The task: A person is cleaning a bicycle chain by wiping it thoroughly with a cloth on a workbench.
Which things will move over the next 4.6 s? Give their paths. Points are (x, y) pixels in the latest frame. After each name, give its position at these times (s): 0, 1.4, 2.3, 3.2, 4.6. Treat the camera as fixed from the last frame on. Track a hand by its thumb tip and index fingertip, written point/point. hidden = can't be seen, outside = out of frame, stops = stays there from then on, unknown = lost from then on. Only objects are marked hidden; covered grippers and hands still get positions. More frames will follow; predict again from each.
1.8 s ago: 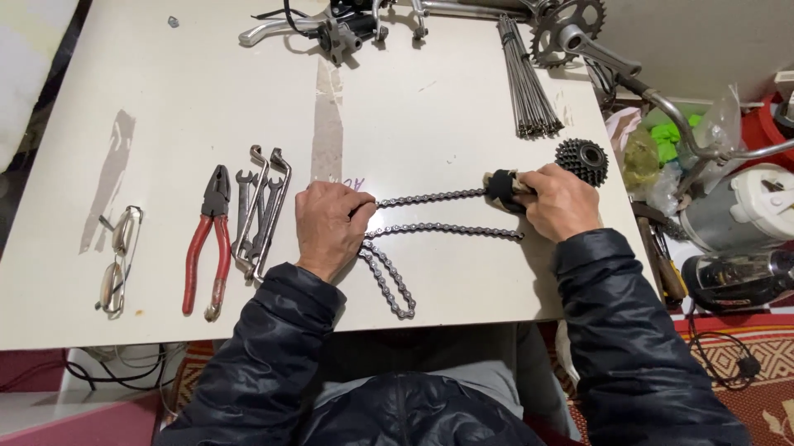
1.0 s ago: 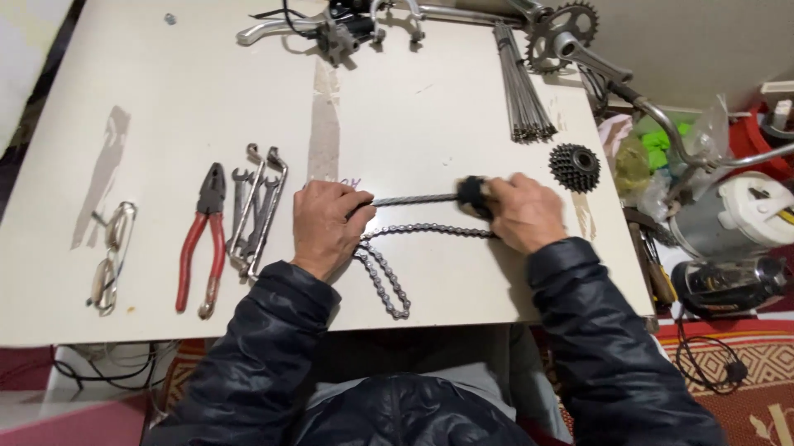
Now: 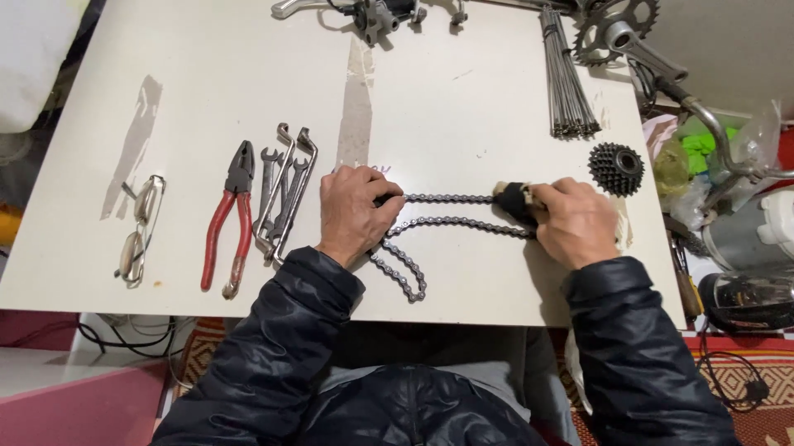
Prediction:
metal bicycle chain: (417, 222) (420, 224) (435, 218) (431, 219) (440, 219)
black and beige cloth: (516, 201) (515, 204) (566, 214) stops
right hand: (545, 211)/(536, 196) (534, 211)/(530, 198) (589, 222)/(583, 208) (571, 227)/(574, 214) (575, 227)/(581, 205)

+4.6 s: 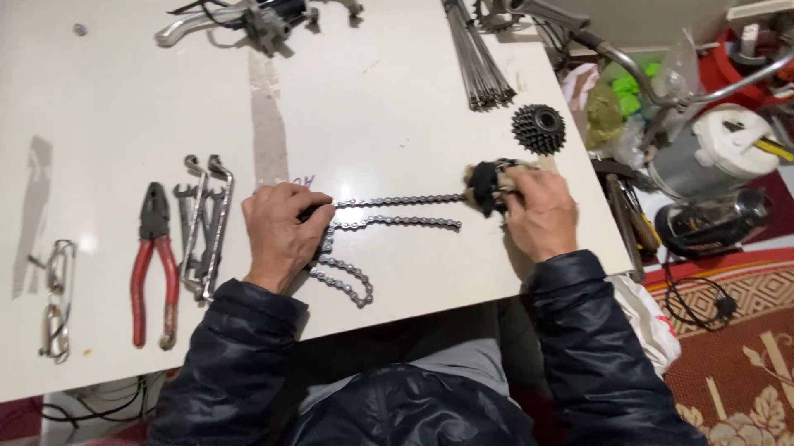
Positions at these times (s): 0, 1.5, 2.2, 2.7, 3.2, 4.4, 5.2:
metal bicycle chain: (370, 219) (350, 226) (367, 223) (349, 230) (367, 225) (365, 225) (350, 228)
black and beige cloth: (493, 185) (385, 187) (511, 188) (386, 185) (484, 192) (484, 186) (366, 177)
left hand: (334, 206)/(330, 203) (330, 207)/(327, 204) (331, 206)/(328, 205) (330, 205)/(325, 205) (323, 204)/(323, 205) stops
right hand: (507, 196)/(507, 174) (380, 198)/(363, 188) (534, 197)/(517, 177) (365, 201)/(362, 192) (498, 198)/(487, 188) (495, 194)/(488, 187) (366, 202)/(350, 176)

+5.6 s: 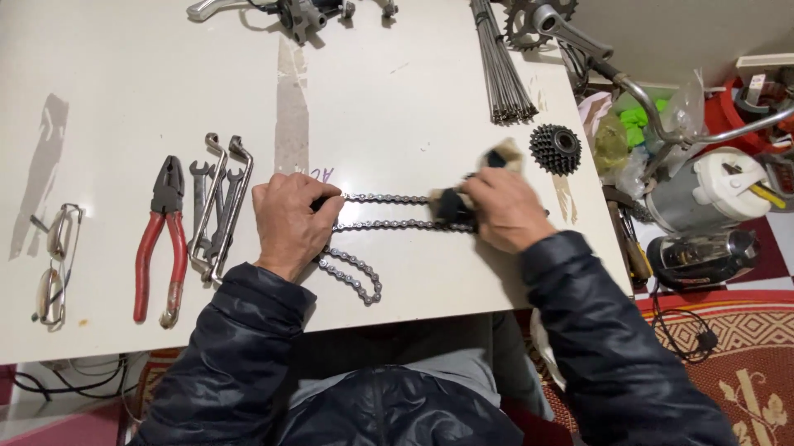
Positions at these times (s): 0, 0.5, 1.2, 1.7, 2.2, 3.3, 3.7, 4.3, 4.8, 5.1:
metal bicycle chain: (377, 224) (378, 227) (368, 227) (365, 229) (357, 197) (352, 214) (350, 206) (349, 274) (365, 201) (351, 204)
black and beige cloth: (466, 195) (520, 196) (458, 180) (441, 178) (448, 164) (447, 161) (449, 158) (370, 185) (454, 179) (418, 175)
left hand: (339, 197)/(339, 197) (341, 198)/(340, 198) (357, 207)/(345, 197) (349, 205)/(341, 196) (350, 215)/(333, 204) (324, 254)/(320, 220) (314, 224)/(312, 216) (305, 223)/(300, 217) (323, 214)/(314, 212) (320, 214)/(314, 213)
right hand: (474, 200)/(470, 199) (534, 218)/(530, 194) (463, 196)/(468, 181) (439, 185)/(429, 169) (452, 169)/(457, 161) (459, 165)/(465, 158) (457, 167)/(467, 158) (350, 208)/(332, 177) (477, 190)/(467, 181) (434, 191)/(419, 169)

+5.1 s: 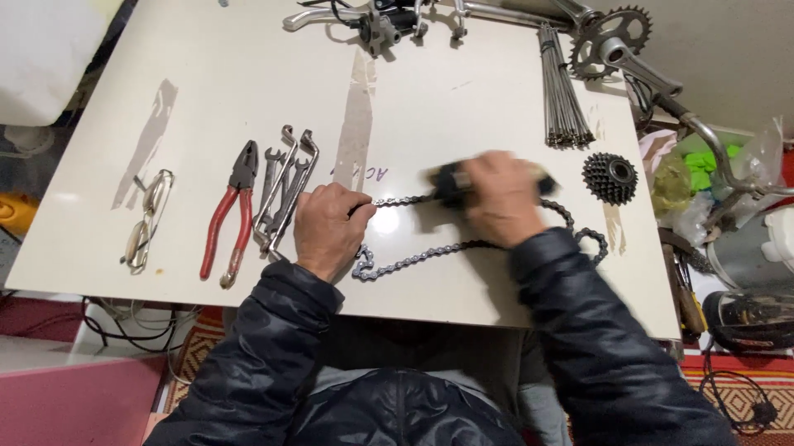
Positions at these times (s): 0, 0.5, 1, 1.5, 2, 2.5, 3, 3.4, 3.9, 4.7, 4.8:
metal bicycle chain: (402, 201) (399, 202) (409, 201) (405, 203) (389, 202) (414, 204) (398, 267) (416, 203) (394, 264) (414, 204) (397, 203)
black and beige cloth: (468, 183) (464, 194) (489, 158) (480, 198) (442, 176) (498, 201) (409, 184) (504, 205) (419, 190) (489, 201) (440, 197)
right hand: (482, 201)/(470, 178) (471, 210)/(465, 202) (491, 167)/(485, 163) (483, 210)/(482, 205) (452, 183)/(449, 153) (510, 210)/(497, 203) (387, 207)/(385, 179) (526, 212)/(516, 201) (388, 209)/(385, 186) (504, 193)/(508, 177) (446, 198)/(449, 181)

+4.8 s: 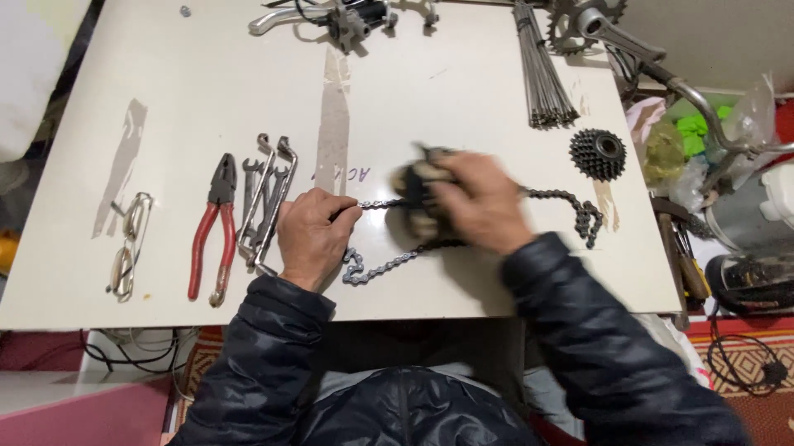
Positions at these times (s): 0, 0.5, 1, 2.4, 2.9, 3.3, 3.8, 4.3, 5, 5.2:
metal bicycle chain: (382, 203) (390, 204) (387, 264) (400, 201) (375, 205) (398, 201) (373, 205) (407, 200) (384, 202) (406, 201)
black and beige cloth: (424, 193) (462, 188) (419, 192) (477, 185) (424, 187) (470, 186) (426, 189) (513, 188) (432, 188) (491, 188)
right hand: (430, 193)/(432, 175) (454, 204)/(448, 191) (404, 209)/(399, 188) (464, 205)/(457, 190) (411, 202)/(405, 181) (461, 206)/(453, 194) (409, 204)/(400, 189) (518, 198)/(506, 188) (426, 206)/(419, 189) (499, 195)/(488, 184)

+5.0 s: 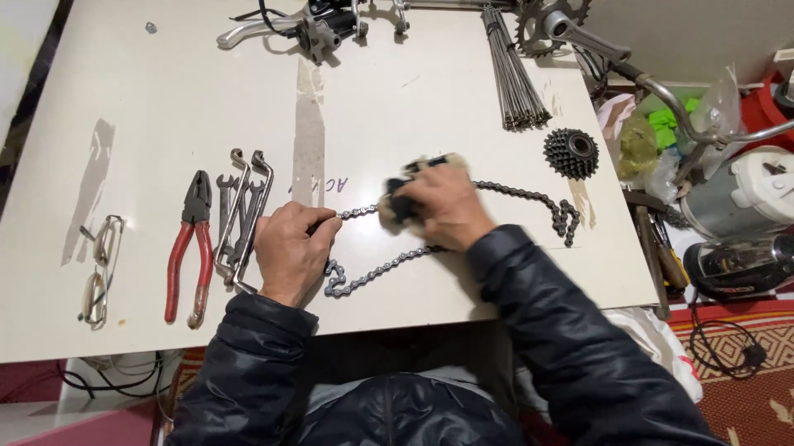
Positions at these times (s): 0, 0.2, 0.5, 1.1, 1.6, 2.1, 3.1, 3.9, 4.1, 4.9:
metal bicycle chain: (362, 211) (384, 208) (382, 208) (386, 206) (384, 208) (366, 233) (388, 220) (361, 233) (379, 227) (384, 224)
black and beige cloth: (409, 193) (469, 190) (468, 188) (483, 183) (462, 195) (426, 188) (507, 176) (412, 206) (470, 191) (478, 197)
left hand: (337, 219)/(333, 217) (339, 218)/(333, 217) (339, 219)/(333, 219) (339, 220)/(333, 218) (341, 220)/(335, 221) (360, 235)/(356, 232) (331, 246)/(319, 233) (338, 239)/(332, 238) stops
right hand: (405, 212)/(397, 195) (477, 197)/(465, 186) (471, 192)/(458, 176) (488, 191)/(480, 178) (464, 200)/(452, 183) (396, 203)/(392, 194) (525, 187)/(502, 165) (407, 221)/(391, 214) (480, 197)/(468, 190) (498, 202)/(471, 191)

